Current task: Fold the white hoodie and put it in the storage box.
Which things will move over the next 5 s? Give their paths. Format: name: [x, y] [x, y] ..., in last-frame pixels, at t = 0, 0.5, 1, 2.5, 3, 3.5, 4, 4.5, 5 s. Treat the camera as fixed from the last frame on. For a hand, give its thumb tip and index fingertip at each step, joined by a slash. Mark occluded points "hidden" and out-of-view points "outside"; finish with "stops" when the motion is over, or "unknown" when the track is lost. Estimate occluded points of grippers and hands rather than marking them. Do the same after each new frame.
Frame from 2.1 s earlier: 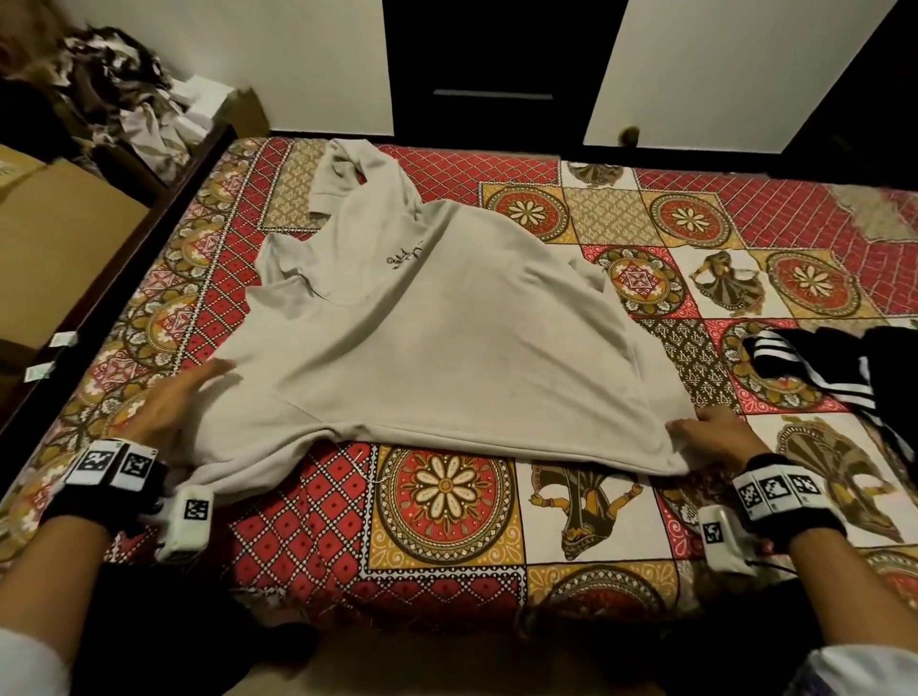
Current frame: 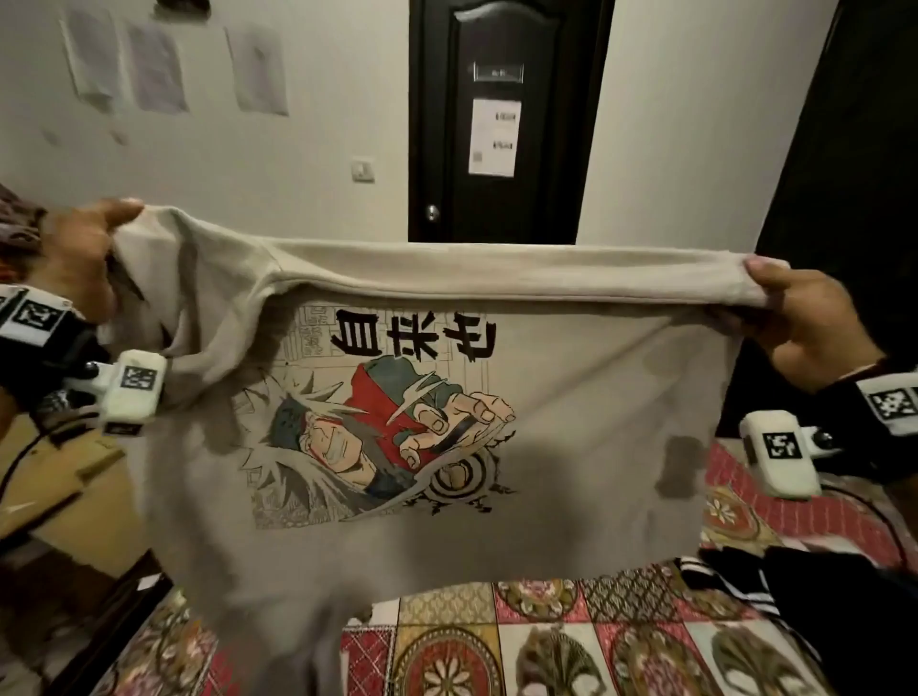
white hoodie with anime print: [423, 431] [429, 482] [432, 513] hidden [444, 564] [434, 571] [435, 573] [439, 578] [427, 574]

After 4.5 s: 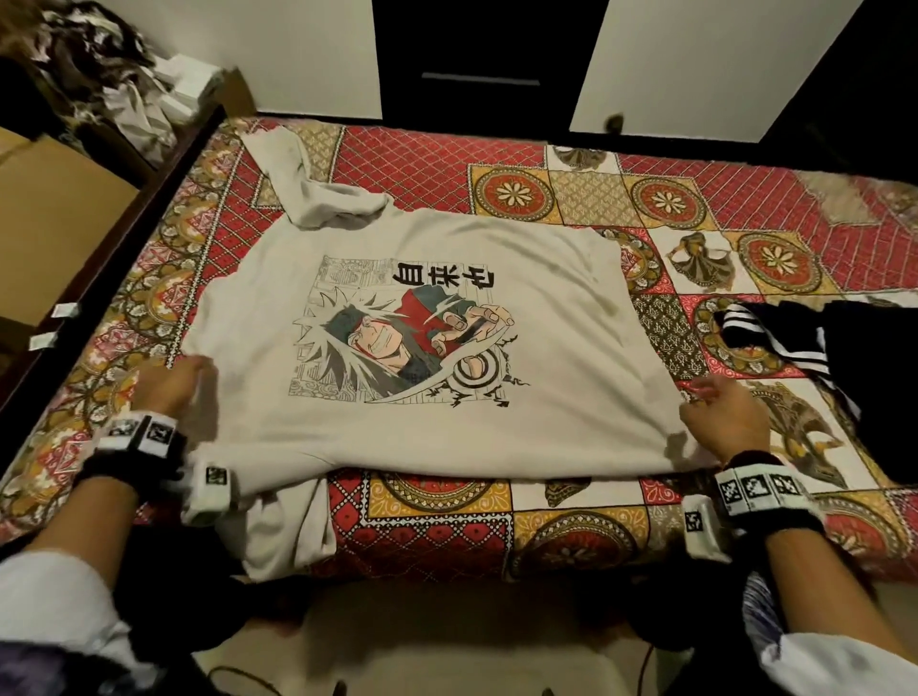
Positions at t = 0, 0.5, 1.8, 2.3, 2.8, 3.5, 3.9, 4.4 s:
white hoodie with anime print: [427, 342] [414, 336] [415, 352] [404, 366] [415, 353] [415, 346] [414, 343] [413, 338]
left hand: [207, 358]/[196, 375] [179, 333]/[161, 332] [296, 364]/[290, 303] unknown
right hand: [684, 413]/[690, 390] [646, 433]/[639, 378] [626, 242]/[631, 242] [610, 239]/[627, 243] [628, 243]/[636, 247] [494, 220]/[504, 216] [482, 236]/[487, 214] [621, 373]/[641, 375]

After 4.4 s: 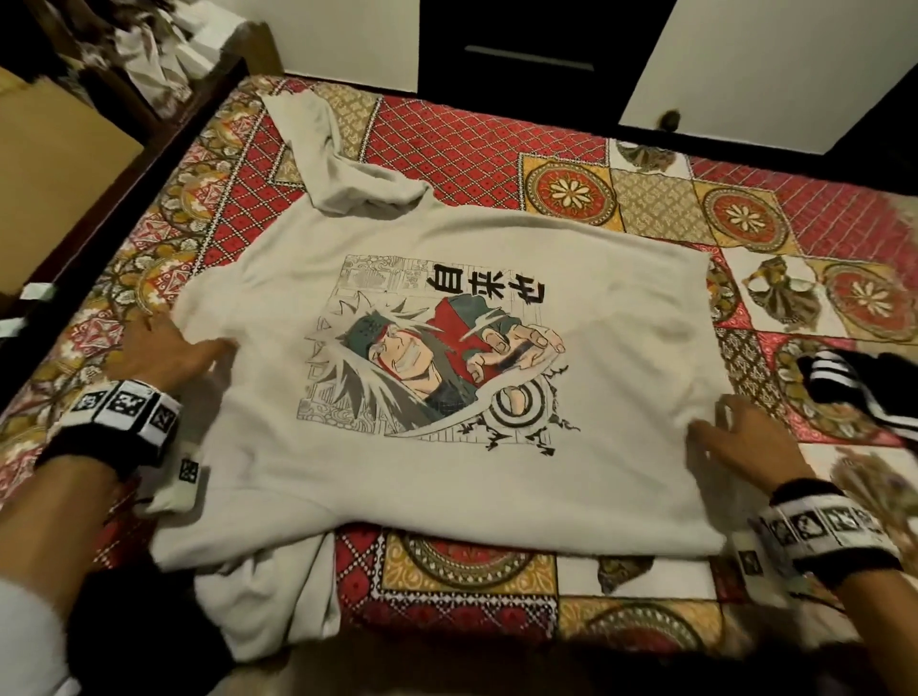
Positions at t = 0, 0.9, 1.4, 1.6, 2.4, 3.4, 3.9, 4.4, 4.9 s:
white hoodie with anime print: [445, 359] [457, 365] [461, 367] [459, 389] [448, 387] [444, 393] [483, 420] [481, 467] [481, 487]
left hand: [237, 343]/[163, 332] [220, 460]/[180, 461] [216, 466]/[174, 460] [224, 476]/[184, 468] [172, 364]/[153, 345] [429, 224]/[424, 213] [371, 370]/[368, 351] [312, 552]/[353, 528] [333, 586]/[351, 563]
right hand: [693, 427]/[716, 431] [769, 521]/[792, 520] [782, 508]/[797, 528] [782, 535]/[789, 549] [738, 427]/[741, 408] [715, 277]/[712, 273] [801, 428]/[794, 423] [798, 546]/[830, 559] [807, 580]/[840, 596]

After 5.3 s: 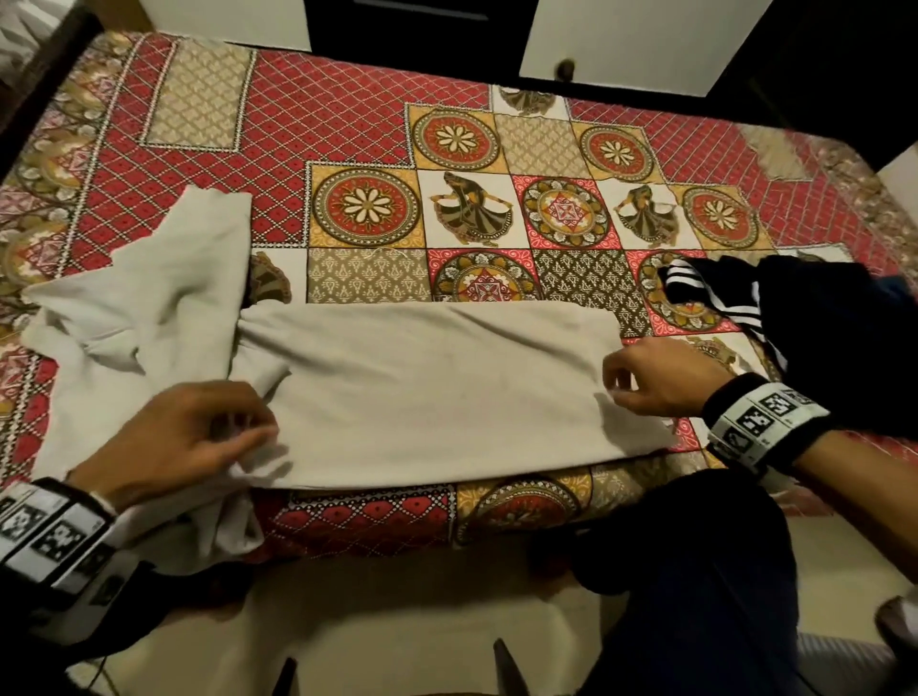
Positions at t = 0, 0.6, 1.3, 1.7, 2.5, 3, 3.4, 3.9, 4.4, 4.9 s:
white hoodie with anime print: [359, 395] [358, 393] [271, 411] [302, 412] [344, 407] [330, 397] [340, 399] [343, 399] [326, 406] [294, 414]
left hand: [274, 430]/[272, 432] [114, 415]/[107, 413] [40, 335]/[64, 375] [129, 379]/[114, 364] [147, 363]/[138, 308] [117, 313]/[107, 286] [181, 336]/[181, 327] [162, 336]/[161, 322] [142, 350]/[150, 339] [147, 342]/[153, 343]
right hand: [608, 394]/[614, 391] [193, 309]/[213, 308] [33, 557]/[48, 558] [110, 453]/[123, 443] [140, 473]/[137, 442] [500, 342]/[505, 325] [583, 332]/[578, 309] [558, 343]/[559, 310] [21, 604]/[66, 504] [353, 329]/[364, 291]

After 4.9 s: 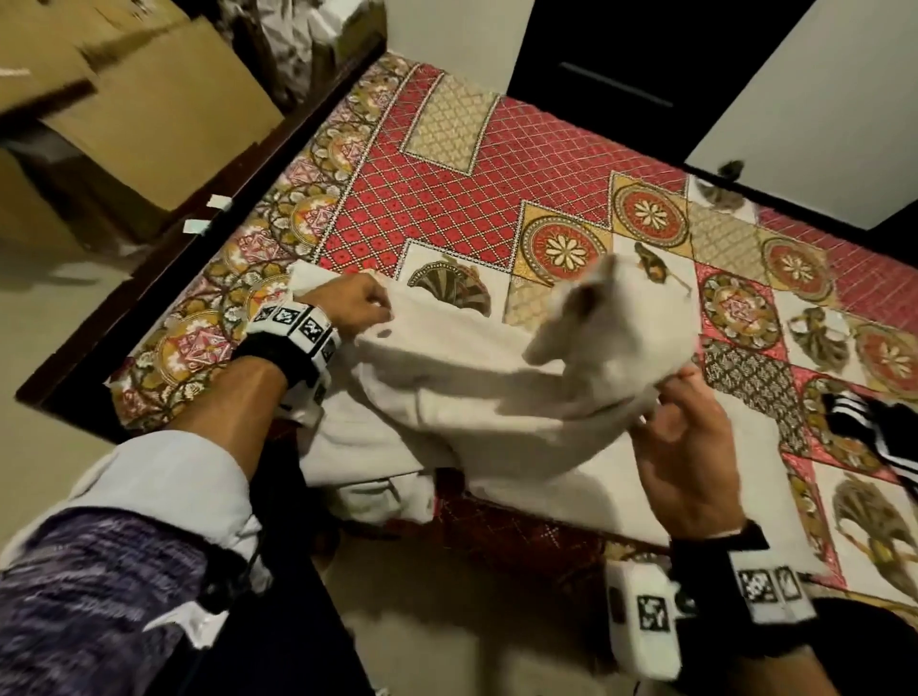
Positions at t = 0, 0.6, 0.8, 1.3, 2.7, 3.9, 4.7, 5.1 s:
white hoodie with anime print: [531, 423] [547, 421] [549, 421] [549, 417] [528, 418] [541, 425] stops
left hand: [389, 315]/[387, 317] [392, 347]/[390, 337] [474, 371]/[460, 356] [487, 482]/[486, 460] [444, 371]/[438, 351] [423, 352]/[421, 338] [360, 367]/[344, 366] [359, 359]/[345, 361]
right hand: [652, 378]/[658, 348] [682, 418]/[686, 417] [688, 423]/[689, 423] [735, 435]/[739, 426] [766, 452]/[770, 446] [469, 550]/[468, 479] [406, 529]/[402, 477] [417, 455]/[407, 427]

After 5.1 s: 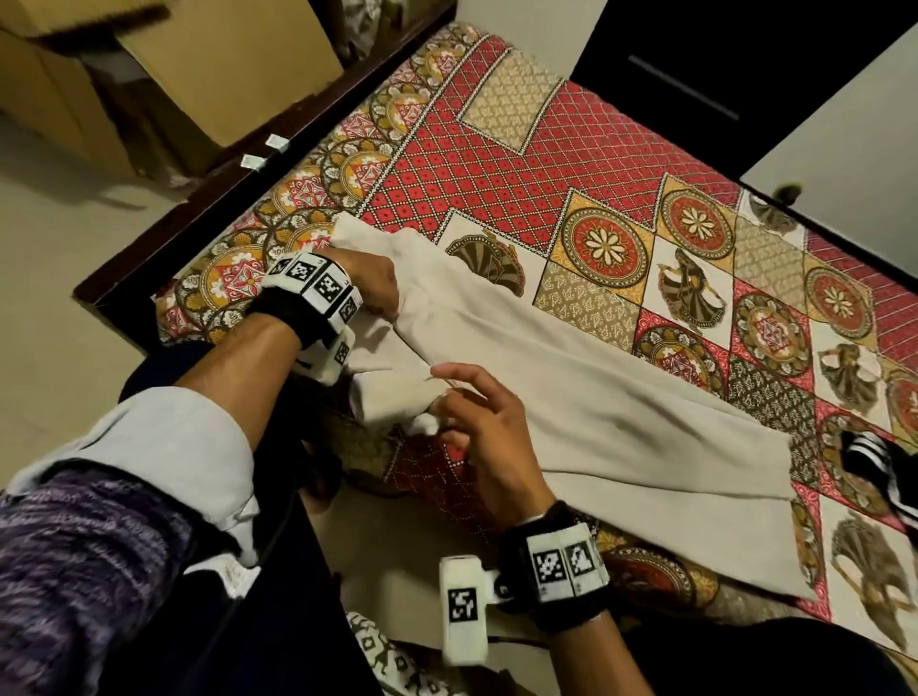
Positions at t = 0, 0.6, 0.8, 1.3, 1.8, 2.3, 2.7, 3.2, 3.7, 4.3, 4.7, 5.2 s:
left hand: [389, 315]/[374, 316] [391, 321]/[378, 322] [390, 324]/[376, 323] [407, 315]/[382, 320] [414, 315]/[412, 313] [536, 378]/[512, 359] [534, 450]/[536, 444] [533, 458]/[524, 440] [506, 459]/[504, 441] [543, 433]/[525, 436] [451, 325]/[450, 310] [423, 326]/[370, 314]
right hand: [436, 408]/[431, 380] [412, 421]/[417, 386] [425, 444]/[408, 394] [667, 424]/[655, 420] [538, 414]/[545, 385] [696, 373]/[691, 366] [836, 422]/[833, 412] [781, 441]/[784, 440] [785, 445]/[786, 442] [793, 457]/[817, 452] [709, 426]/[743, 422] [473, 500]/[478, 445]

